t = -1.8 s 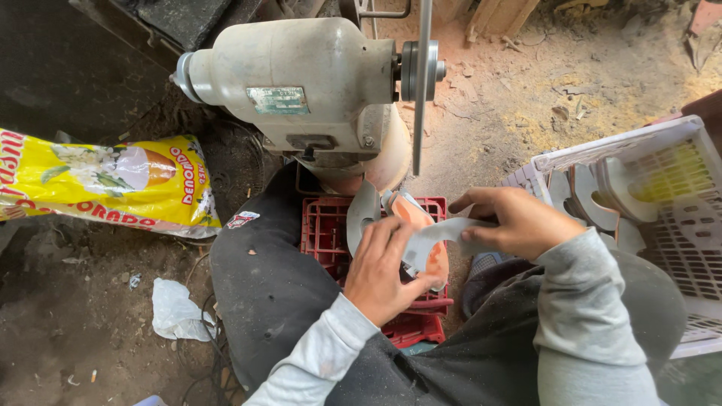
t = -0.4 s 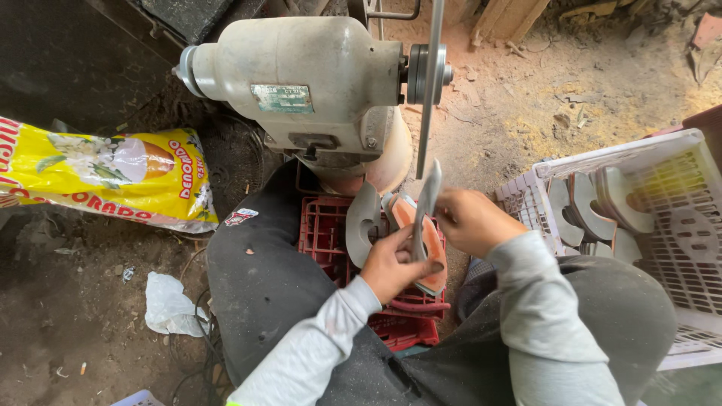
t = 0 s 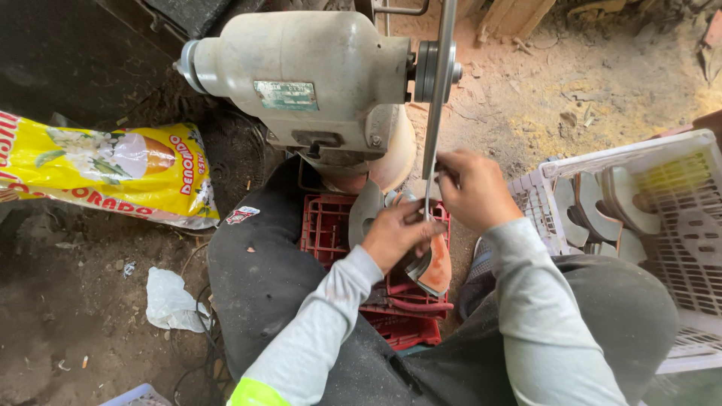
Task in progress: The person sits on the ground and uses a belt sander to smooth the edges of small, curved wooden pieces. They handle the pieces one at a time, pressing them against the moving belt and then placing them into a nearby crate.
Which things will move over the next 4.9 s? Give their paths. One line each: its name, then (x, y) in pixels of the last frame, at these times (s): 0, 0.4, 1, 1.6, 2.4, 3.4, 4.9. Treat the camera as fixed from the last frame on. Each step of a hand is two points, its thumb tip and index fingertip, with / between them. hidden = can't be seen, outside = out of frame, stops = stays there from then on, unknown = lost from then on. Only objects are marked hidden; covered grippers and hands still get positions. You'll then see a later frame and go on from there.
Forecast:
gray curved piece with worn patches: (429, 194) (430, 180) (426, 215) (425, 209) (425, 192) (427, 186) (438, 183)
left hand: (443, 228)/(442, 216) (438, 204)/(443, 199) (434, 279)/(419, 240) (441, 270)/(432, 232) (437, 218)/(435, 214) (439, 205)/(443, 199) (450, 236)/(449, 223)
right hand: (448, 174)/(436, 156) (444, 163)/(432, 140) (456, 215)/(439, 204) (443, 215)/(429, 197) (448, 172)/(431, 149) (448, 164)/(433, 138) (449, 191)/(451, 182)

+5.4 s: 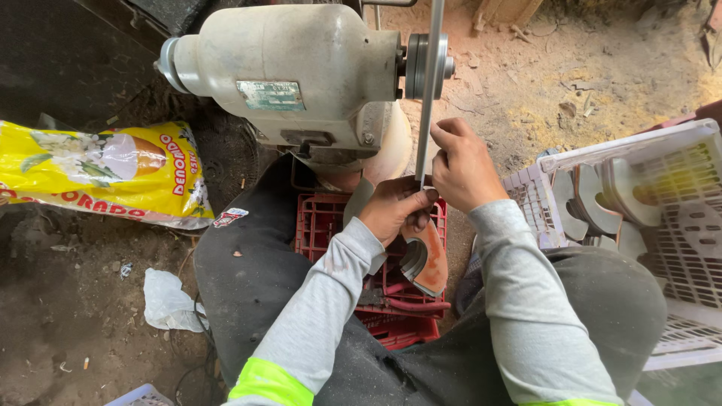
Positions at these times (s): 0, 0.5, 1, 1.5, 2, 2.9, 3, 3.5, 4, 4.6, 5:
gray curved piece with worn patches: (424, 175) (421, 198) (446, 219) (424, 194) (429, 233) (429, 247) stops
gray curved piece: (357, 203) (357, 203) (357, 203) (357, 203) (357, 203) (344, 232) (342, 231) (353, 216) (353, 229) (442, 228) (427, 177)
left hand: (432, 194)/(438, 193) (431, 241)/(437, 224) (422, 272)/(417, 242) (433, 235)/(435, 215) (387, 272)/(382, 239) (367, 203)/(354, 211) (363, 206)/(350, 213) (353, 233)/(339, 199) (353, 244)/(341, 238) (419, 268)/(413, 234) (430, 222)/(434, 202)
right hand: (445, 151)/(430, 122) (445, 193)/(424, 167) (470, 220)/(454, 204) (445, 182)/(430, 149) (469, 238)/(452, 211) (426, 242)/(432, 223) (427, 247)/(434, 226) (430, 245)/(440, 221) (404, 246)/(408, 226) (452, 193)/(455, 193) (449, 174)/(434, 146)

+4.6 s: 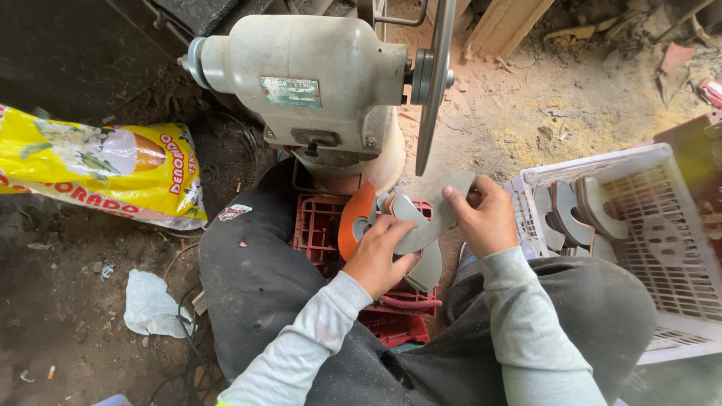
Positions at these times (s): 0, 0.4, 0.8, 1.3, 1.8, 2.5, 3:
gray curved piece: (441, 217) (428, 172) (420, 187) (433, 177) (424, 191) (425, 180) (441, 212)
left hand: (417, 258)/(412, 226) (428, 216)/(431, 198) (424, 223)/(428, 208) (431, 232)/(429, 204) (425, 244)/(425, 218) (432, 203)/(437, 194) (432, 273)/(425, 239)
right hand: (449, 187)/(451, 189) (447, 169)/(434, 144) (445, 176)/(429, 153) (448, 177)/(437, 160) (447, 191)/(431, 173) (445, 165)/(431, 141) (448, 214)/(445, 206)

